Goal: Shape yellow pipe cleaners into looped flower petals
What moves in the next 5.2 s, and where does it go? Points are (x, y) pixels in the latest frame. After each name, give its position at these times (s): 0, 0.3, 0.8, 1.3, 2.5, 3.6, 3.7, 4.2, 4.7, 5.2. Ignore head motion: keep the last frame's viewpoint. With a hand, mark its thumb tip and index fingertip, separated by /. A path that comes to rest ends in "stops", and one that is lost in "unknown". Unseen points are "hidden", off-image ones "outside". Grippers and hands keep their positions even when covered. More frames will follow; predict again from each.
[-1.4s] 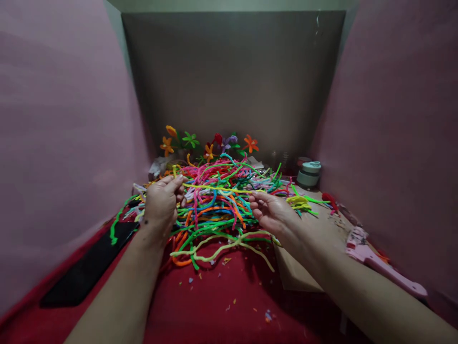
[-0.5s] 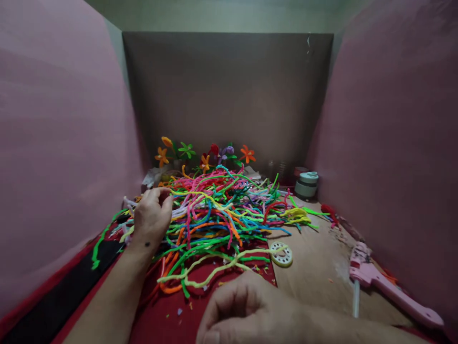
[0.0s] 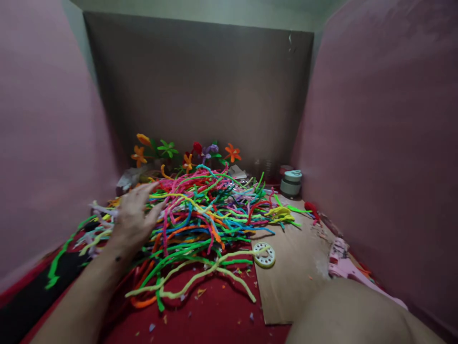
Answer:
tangled pile of multicolored pipe cleaners: (197, 212) (194, 212) (186, 216) (187, 217) (186, 215) (188, 215) (189, 214) (189, 217) stops
left hand: (165, 202)/(162, 187) (187, 218)/(188, 202) (192, 232)/(193, 213) (192, 231)/(192, 211) (191, 228)/(190, 202) (188, 232)/(192, 217) (190, 231)/(191, 215) (190, 231)/(190, 210) (188, 231)/(192, 212) (188, 232)/(187, 206)

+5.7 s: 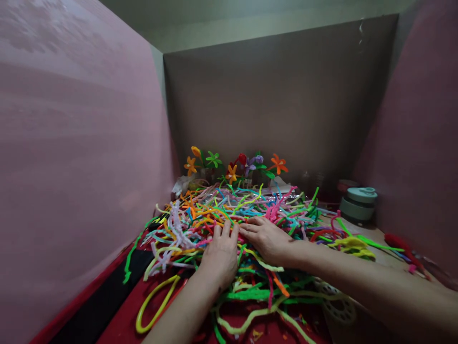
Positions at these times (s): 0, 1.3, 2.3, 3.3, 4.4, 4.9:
tangled pile of multicolored pipe cleaners: (233, 232) (231, 231) (235, 229) (230, 216) (231, 213) (230, 213)
left hand: (235, 247)/(238, 224) (238, 241)/(234, 213) (155, 243)/(164, 241) (197, 210)/(196, 201) (208, 247)/(211, 260) (188, 219)/(197, 216)
right hand: (248, 245)/(235, 232) (247, 229)/(238, 220) (239, 204)/(236, 193) (248, 205)/(242, 202) stops

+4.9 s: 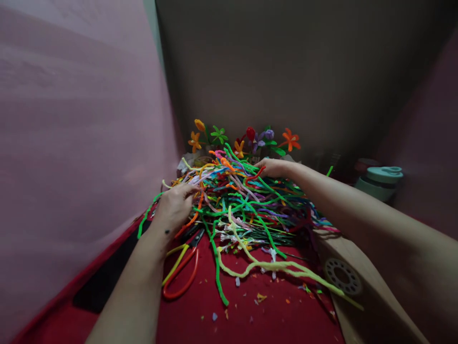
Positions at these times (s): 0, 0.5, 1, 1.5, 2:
tangled pile of multicolored pipe cleaners: (236, 189) (236, 188) (236, 188) (235, 190) (231, 197)
left hand: (193, 193)/(202, 191) (205, 203)/(207, 204) (203, 196)/(207, 196) (190, 196)/(198, 194) (185, 195)/(183, 194)
right hand: (257, 180)/(250, 177) (256, 182)/(248, 177) (255, 184)/(247, 177) (256, 189)/(253, 186) (264, 201)/(254, 192)

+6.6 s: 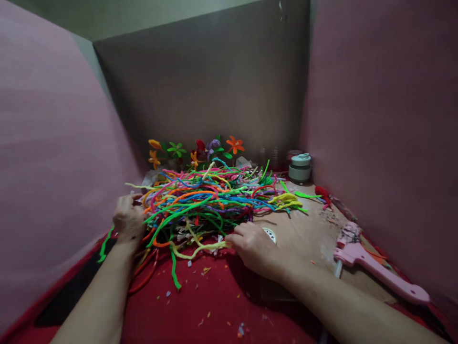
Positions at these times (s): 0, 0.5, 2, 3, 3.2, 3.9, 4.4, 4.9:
tangled pile of multicolored pipe cleaners: (202, 199) (200, 201) (194, 198) (188, 202) stops
bright yellow pipe cleaner: hidden hidden hidden (280, 194) (279, 196) (271, 183) (261, 216) (257, 223)
twisted pale yellow pipe cleaners: (210, 247) (221, 251) stops
left hand: (138, 205)/(144, 200) (149, 194)/(150, 187) (192, 181)/(196, 179) (202, 195)/(204, 189) (203, 196)/(204, 188) (210, 197)/(212, 195) (254, 198)/(259, 202) (207, 185)/(208, 185)

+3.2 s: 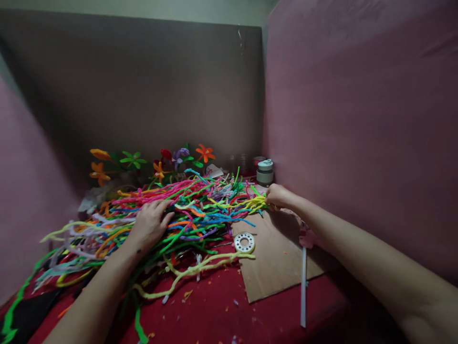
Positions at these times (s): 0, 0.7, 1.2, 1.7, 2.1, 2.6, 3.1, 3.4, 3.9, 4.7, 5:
bright yellow pipe cleaner: (252, 200) (245, 189) (242, 222) (241, 230) (196, 213) (204, 231) (215, 205) (214, 208) (203, 222) stops
left hand: (174, 212)/(173, 203) (188, 212)/(189, 210) (234, 206)/(238, 210) (183, 200)/(184, 199) (138, 201)/(143, 197) (164, 210)/(163, 212) (213, 209)/(215, 211) (220, 211)/(220, 213) (182, 198)/(183, 199) (179, 188)/(180, 193) (182, 184)/(185, 187)
right hand: (268, 205)/(268, 207) (264, 189)/(266, 195) (265, 250)/(268, 262) (288, 251)/(276, 248) (244, 188)/(242, 192) (238, 195)/(244, 200) (223, 207)/(221, 213) (217, 218)/(218, 221) (217, 231)/(212, 237) (214, 229)/(212, 231) (210, 239)/(208, 246)

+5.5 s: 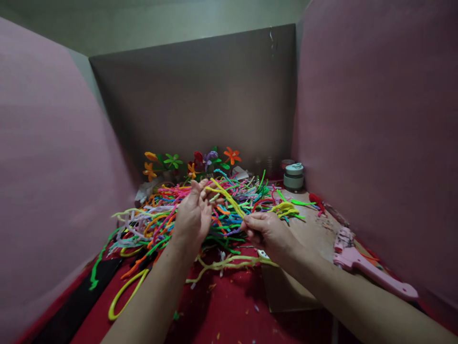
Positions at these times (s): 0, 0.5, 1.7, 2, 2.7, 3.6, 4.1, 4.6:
bright yellow pipe cleaner: (228, 198) (227, 204) (229, 204) (227, 210) (233, 220) (232, 217) (234, 215) (236, 217)
left hand: (204, 182)/(213, 184) (246, 215)/(249, 222) (244, 215)/(241, 223) (234, 207)/(227, 223) (238, 214)/(233, 223) (239, 215)/(233, 209) (235, 217)/(232, 215) (237, 233)/(239, 229)
right hand: (242, 218)/(243, 229) (245, 220)/(241, 231) (238, 230)/(246, 238) (237, 236)/(247, 244) (238, 235)/(242, 236) (239, 233)/(242, 235) (241, 229)/(244, 231) (244, 238)/(249, 241)

